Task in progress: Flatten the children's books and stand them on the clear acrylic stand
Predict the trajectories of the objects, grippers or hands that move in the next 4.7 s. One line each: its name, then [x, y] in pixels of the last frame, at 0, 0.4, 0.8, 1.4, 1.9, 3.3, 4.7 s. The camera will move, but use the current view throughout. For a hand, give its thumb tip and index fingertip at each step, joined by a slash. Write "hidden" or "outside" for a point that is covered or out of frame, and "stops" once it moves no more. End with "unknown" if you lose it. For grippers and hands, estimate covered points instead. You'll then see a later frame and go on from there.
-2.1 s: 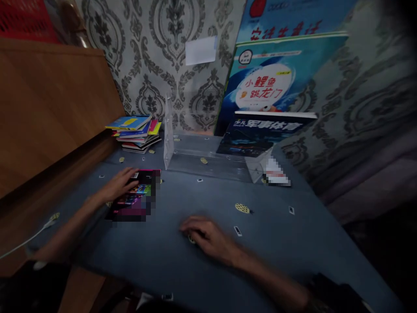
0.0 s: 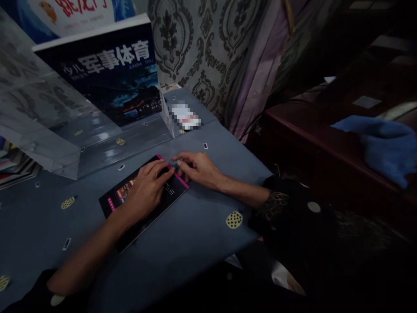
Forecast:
pink and black children's book: [143, 198] [144, 195] [141, 194] [141, 191] [140, 191] [139, 190] [152, 181]
left hand: [163, 179]/[177, 171] [173, 193]/[186, 186] [181, 198]/[188, 186] [172, 198]/[181, 185] [174, 198]/[174, 185] [168, 192]/[169, 183] [138, 173]/[130, 172]
right hand: [177, 162]/[168, 162] [178, 162]/[168, 159] [167, 168]/[155, 165] [168, 165]/[157, 164] [185, 181]/[173, 185] [184, 192]/[173, 191] [166, 162]/[156, 149]

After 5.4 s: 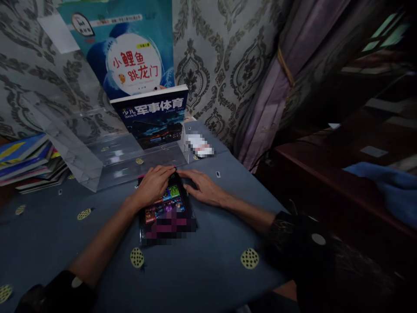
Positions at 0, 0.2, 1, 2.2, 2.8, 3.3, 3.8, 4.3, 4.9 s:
left hand: [168, 179]/[177, 171] [167, 180]/[178, 172] [167, 182]/[177, 175] [179, 217]/[194, 212] [191, 236]/[197, 225] [192, 236]/[194, 226] [191, 236]/[196, 227] [178, 245]/[190, 232] [136, 277]/[153, 253]
right hand: [185, 187]/[174, 174] [185, 187]/[174, 172] [185, 187]/[173, 168] [188, 187]/[174, 173] [188, 206]/[178, 201] [199, 235]/[189, 222] [199, 235]/[189, 224] [204, 239]/[190, 235] [205, 238]/[191, 234]

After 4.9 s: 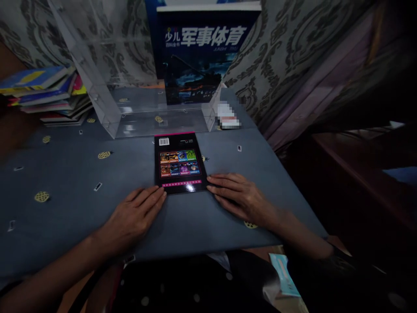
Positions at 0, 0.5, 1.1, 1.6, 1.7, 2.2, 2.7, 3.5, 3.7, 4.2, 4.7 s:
left hand: [152, 209]/[168, 197] [153, 209]/[164, 198] [152, 209]/[165, 197] [151, 208]/[167, 194] [151, 208]/[167, 194] [152, 208]/[168, 194] [153, 204]/[164, 187] [160, 145]/[163, 140] [161, 144]/[163, 140] [184, 141]/[189, 136] [193, 139]/[199, 136]
right hand: [217, 196]/[204, 190] [195, 211]/[181, 194] [161, 190]/[149, 173] [158, 161]/[150, 149] [158, 159]/[150, 146] [176, 151]/[170, 139] [190, 149]/[184, 136] [192, 147]/[188, 137] [192, 147]/[190, 137] [198, 144]/[193, 132] [205, 140]/[197, 124]

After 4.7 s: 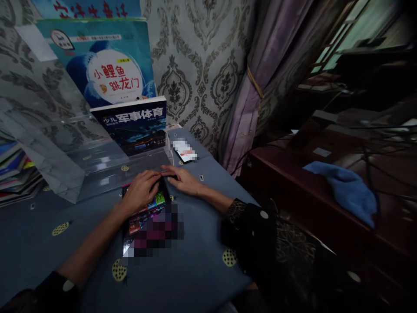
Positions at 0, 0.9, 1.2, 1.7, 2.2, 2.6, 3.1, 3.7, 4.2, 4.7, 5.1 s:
pink and black children's book: [147, 211] [150, 211] [150, 229] outside outside [133, 222] [149, 220] [150, 220] [151, 221] stops
left hand: [158, 182]/[164, 177] [179, 234]/[187, 218] [188, 271]/[196, 238] unknown
right hand: [169, 180]/[159, 167] [159, 190]/[155, 179] [157, 208]/[151, 193] [187, 305]/[170, 260] [183, 282]/[167, 267] [171, 228]/[178, 237] [170, 214]/[165, 207] [161, 196]/[154, 188] [162, 195]/[154, 187] [165, 193]/[155, 188] [168, 187]/[159, 176]

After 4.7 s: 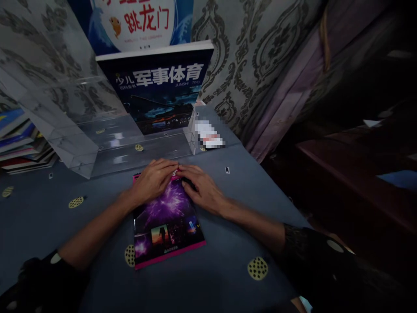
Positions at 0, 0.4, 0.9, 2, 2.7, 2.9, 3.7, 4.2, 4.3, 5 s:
left hand: [174, 173]/[181, 169] [174, 174]/[182, 169] [172, 174]/[179, 172] [172, 182]/[183, 179] [175, 189]/[187, 186] [175, 191]/[187, 188] [182, 208]/[194, 207] [189, 232]/[203, 229] [190, 238]/[205, 234] [188, 268]/[200, 252]
right hand: [183, 183]/[172, 176] [187, 176]/[178, 162] [184, 173]/[174, 159] [187, 173]/[170, 167] [186, 174]/[170, 169] [186, 173]/[170, 169] [181, 174]/[170, 170] [177, 178]/[170, 169] stops

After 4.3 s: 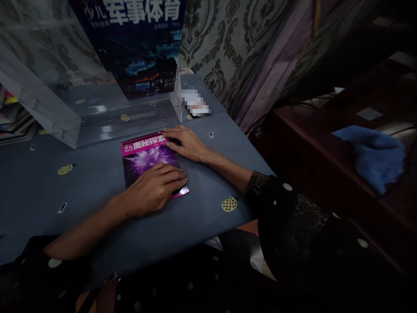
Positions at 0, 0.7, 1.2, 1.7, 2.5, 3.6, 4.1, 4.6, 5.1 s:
left hand: [177, 186]/[190, 183] [175, 206]/[185, 196] [142, 228]/[156, 212] [126, 233]/[142, 218] [126, 235]/[143, 218] [121, 213]/[140, 203] [126, 162]/[124, 143] [116, 132]/[134, 137] [106, 121]/[140, 126]
right hand: [165, 143]/[159, 136] [165, 144]/[158, 137] [166, 145]/[159, 137] [166, 146]/[158, 140] [125, 183]/[115, 172] [156, 153]/[154, 135] [161, 166]/[159, 142] [156, 169]/[159, 141] [162, 150]/[153, 137]

